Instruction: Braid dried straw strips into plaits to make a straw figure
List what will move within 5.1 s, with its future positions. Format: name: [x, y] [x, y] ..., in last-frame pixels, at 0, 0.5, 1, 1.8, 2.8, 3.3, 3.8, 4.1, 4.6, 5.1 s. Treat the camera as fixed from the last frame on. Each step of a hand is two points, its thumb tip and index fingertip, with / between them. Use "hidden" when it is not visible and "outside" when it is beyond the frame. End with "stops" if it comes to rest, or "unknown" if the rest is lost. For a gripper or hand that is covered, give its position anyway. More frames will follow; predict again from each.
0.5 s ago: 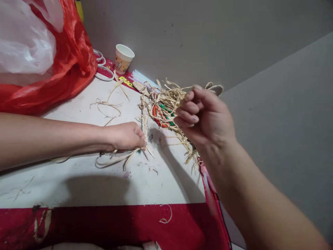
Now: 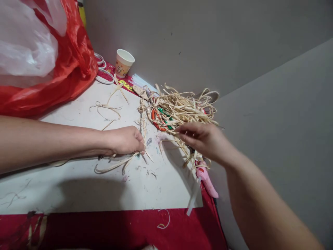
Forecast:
folded dried straw strip: hidden hidden [194, 161] [200, 173] [166, 165] [165, 164] [166, 163] [168, 163] [166, 162] [172, 159]
right hand: [180, 129]/[177, 130] [170, 141]/[167, 143] [187, 150]/[189, 152] [173, 148]/[175, 149] [158, 146]/[161, 149] [160, 144]/[159, 145] [157, 141]/[158, 142] [155, 140]/[157, 140] [155, 138]/[157, 139] [162, 143]/[167, 147]

